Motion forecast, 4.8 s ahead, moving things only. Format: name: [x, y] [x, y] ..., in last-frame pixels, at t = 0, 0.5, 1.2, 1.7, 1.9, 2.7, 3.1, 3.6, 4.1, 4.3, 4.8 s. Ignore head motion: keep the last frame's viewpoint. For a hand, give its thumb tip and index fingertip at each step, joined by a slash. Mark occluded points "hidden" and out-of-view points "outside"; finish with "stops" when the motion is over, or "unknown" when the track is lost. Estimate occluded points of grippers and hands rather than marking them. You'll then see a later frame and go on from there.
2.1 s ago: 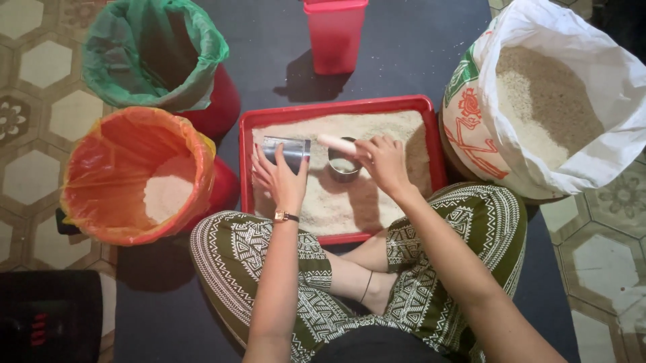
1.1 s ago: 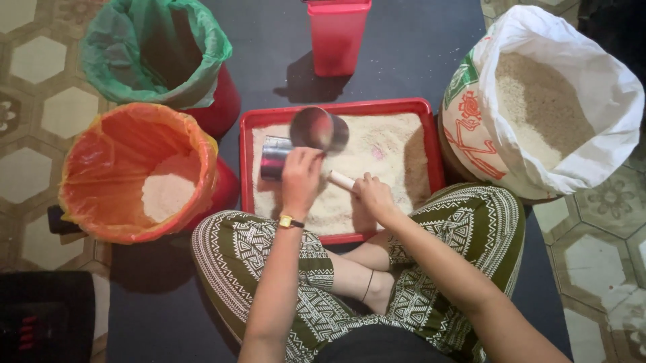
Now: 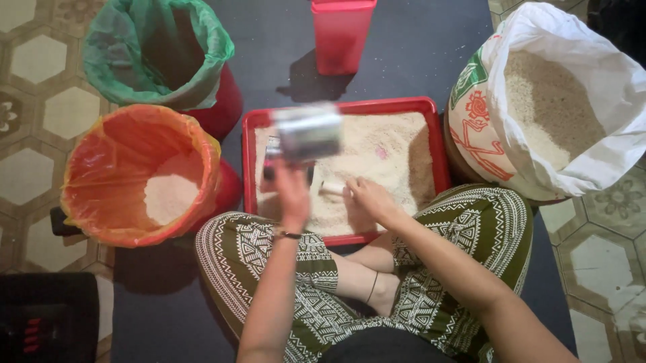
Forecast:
large steel canister: [286, 164] [286, 164] [294, 151] [299, 149] [313, 150] [301, 132] [313, 130] [332, 127] [288, 149] [292, 148] [295, 153]
small steel measuring cup: [308, 132] [358, 157] [355, 159] [385, 139] [377, 149] [355, 158] stops
white leveling tube: [350, 192] [348, 194] [348, 194] [348, 194] [348, 194] [348, 194] [349, 196] [350, 194] [347, 187] [355, 151] [349, 162]
left hand: [307, 163]/[285, 143] [340, 159]/[335, 148] [321, 168]/[281, 137] [323, 168]/[293, 136] [333, 168]/[305, 136] [307, 145]/[269, 133] [337, 158]/[297, 133] [345, 163]/[323, 139] [313, 165]/[282, 140] [320, 165]/[291, 140] [308, 152]/[296, 141]
right hand: [355, 193]/[350, 183] [352, 192]/[347, 186] [359, 179]/[355, 171] [384, 144]/[389, 158] [383, 149]/[381, 157] [357, 176]/[356, 173] [361, 197]/[362, 193] [360, 194]/[359, 189] [362, 190]/[361, 183] [366, 163]/[367, 152] [365, 170]/[362, 160]

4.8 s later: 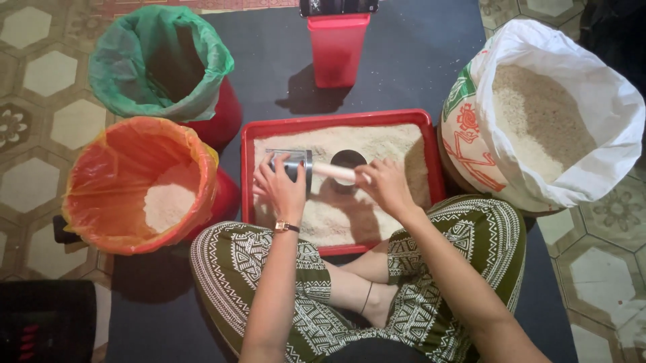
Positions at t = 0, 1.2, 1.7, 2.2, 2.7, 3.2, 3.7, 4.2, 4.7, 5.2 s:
large steel canister: [289, 167] [285, 181] [285, 181] [285, 181] [285, 181] [291, 172] [307, 175] [292, 168] [318, 157] [323, 135]
small steel measuring cup: [347, 169] [211, 143] [118, 172] [286, 153] [358, 174] [391, 160] [360, 171] [345, 174] stops
white leveling tube: [343, 174] [349, 204] [350, 206] [354, 209] [354, 209] [354, 209] [354, 209] [354, 209] [360, 207] [359, 203]
left hand: [302, 165]/[290, 155] [201, 176]/[193, 171] [126, 197]/[138, 194] [281, 181]/[279, 175] [343, 192]/[333, 177] [318, 171]/[274, 153] [328, 178]/[288, 157] [292, 171]/[260, 174] [340, 178]/[302, 154] [342, 161]/[311, 134]
right hand: [359, 182]/[356, 172] [340, 222]/[338, 212] [336, 212]/[348, 216] [348, 194]/[358, 167] [359, 203]/[361, 187] [387, 171]/[388, 171] [368, 176]/[363, 175] [347, 189]/[347, 190] [361, 206]/[367, 198] [358, 205]/[366, 196]

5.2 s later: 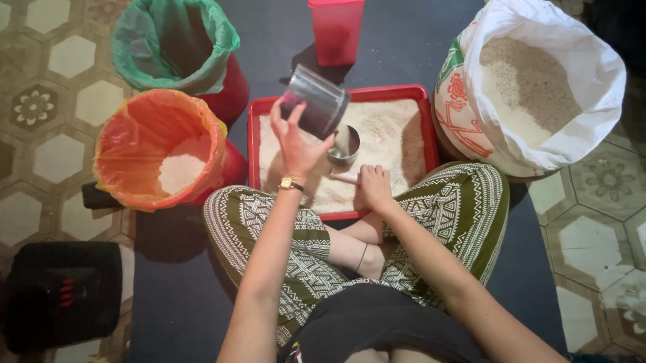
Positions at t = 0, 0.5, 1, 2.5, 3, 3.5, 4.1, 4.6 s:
large steel canister: [315, 102] [282, 141] [290, 136] [284, 146] [284, 146] [284, 146] [284, 140] [303, 141]
small steel measuring cup: [343, 147] [343, 147] [343, 147] [165, 131] [220, 117] [347, 153] [337, 159] [366, 144]
white leveling tube: [356, 179] [332, 150] [334, 141] [349, 178] [338, 194] stops
left hand: [336, 133]/[306, 105] [304, 153]/[278, 136] [307, 139]/[289, 131] [149, 156]/[158, 153] [202, 146]/[210, 143] [343, 167]/[346, 160] [309, 156]/[275, 130] [324, 157]/[292, 130]
right hand: [356, 183]/[363, 174] [342, 156]/[338, 143] [348, 150]/[344, 138] [351, 186]/[357, 176] [344, 197]/[343, 187] [358, 170]/[363, 136] [346, 179]/[345, 173] [370, 148]/[369, 149]

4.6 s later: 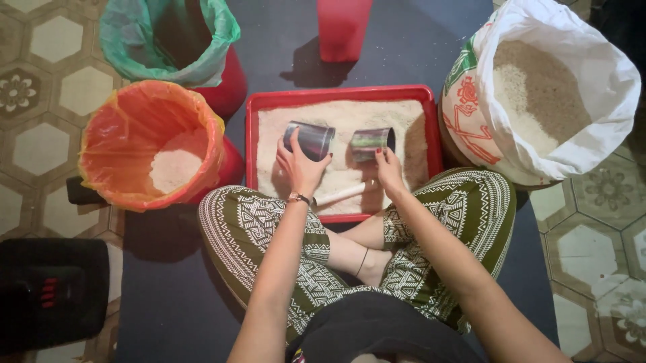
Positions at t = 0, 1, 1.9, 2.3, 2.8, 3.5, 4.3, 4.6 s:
large steel canister: [309, 140] [320, 126] [313, 122] [332, 126] [275, 138] [274, 141] [281, 147] [281, 147]
small steel measuring cup: [373, 144] [349, 155] [349, 155] [349, 155] [349, 155] [349, 155] [348, 156] [347, 151]
white leveling tube: [343, 194] [343, 194] [344, 197] [346, 195] [343, 153] [363, 182] [383, 186] [383, 186]
left hand: [330, 157]/[297, 128] [340, 156]/[302, 129] [335, 152]/[302, 133] [346, 160]/[326, 139] [300, 143]/[270, 138] [304, 146]/[273, 139] [356, 170]/[351, 157] [354, 170]/[352, 168]
right hand: [377, 148]/[375, 149] [361, 174]/[369, 165] [360, 199]/[360, 185] [361, 200]/[360, 185] [357, 166]/[361, 154] [381, 185]/[381, 176] [431, 144]/[431, 148] [434, 139]/[432, 146]

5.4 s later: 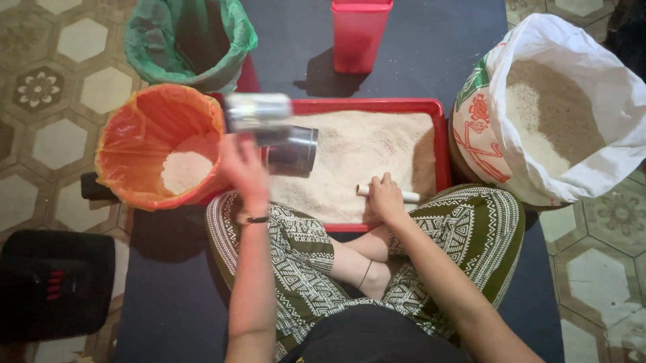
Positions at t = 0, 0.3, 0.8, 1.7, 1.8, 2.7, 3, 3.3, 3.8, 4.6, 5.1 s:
large steel canister: [292, 150] [292, 150] [292, 150] [298, 141] [300, 138] [323, 141] [330, 144] [318, 139] [317, 125] [341, 124] [322, 118]
small steel measuring cup: [257, 113] [159, 134] [246, 122] [360, 173] [360, 174] [402, 143] [382, 153] [384, 145] [367, 158] [360, 159] [360, 159]
left hand: [248, 139]/[245, 132] [138, 152]/[156, 147] [212, 129]/[207, 133] [323, 143]/[318, 133] [323, 140]/[301, 123] [341, 162]/[320, 129] [346, 160]/[319, 128] [313, 138]/[287, 137] [331, 147]/[292, 123] [350, 161]/[332, 136] [344, 151]/[310, 126]
right hand: [370, 194]/[375, 184] [368, 196]/[375, 184] [361, 208]/[366, 194] [358, 188]/[353, 186] [356, 193]/[354, 188] [395, 144]/[399, 140] [385, 149]/[384, 148] [374, 155]/[377, 156] [366, 173]/[359, 170] [378, 192]/[385, 187] [383, 191]/[384, 189]

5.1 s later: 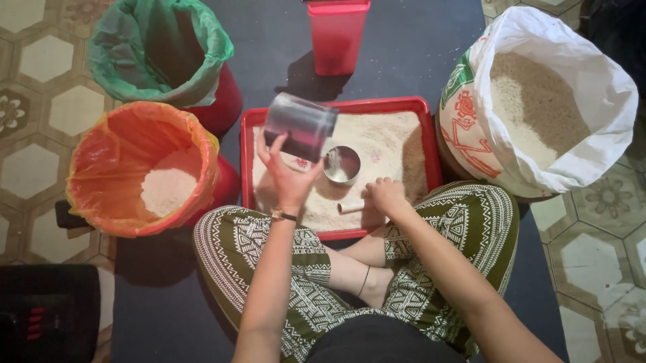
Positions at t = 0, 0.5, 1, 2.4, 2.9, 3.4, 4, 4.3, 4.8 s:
large steel canister: [300, 126] [282, 151] [282, 150] [279, 158] [279, 158] [279, 158] [279, 158] [281, 156] [290, 143]
small steel measuring cup: [341, 165] [341, 165] [341, 165] [335, 151] [175, 128] [95, 123] [347, 157] [348, 163] [378, 133]
white leveling tube: [366, 204] [358, 203] [350, 148] [357, 196] stops
left hand: [325, 158]/[287, 135] [313, 163]/[278, 141] [301, 147]/[284, 137] [339, 164]/[339, 162] [144, 148]/[145, 151] [102, 156]/[96, 136] [353, 169]/[351, 166] [324, 161]/[308, 138] [316, 159]/[281, 132]
right hand: [369, 193]/[370, 191] [371, 209]/[369, 199] [360, 163]/[356, 145] [369, 202]/[364, 187] [367, 201]/[363, 189] [359, 198]/[361, 191] [371, 174]/[370, 141] [359, 179]/[352, 173] [380, 150]/[378, 147]

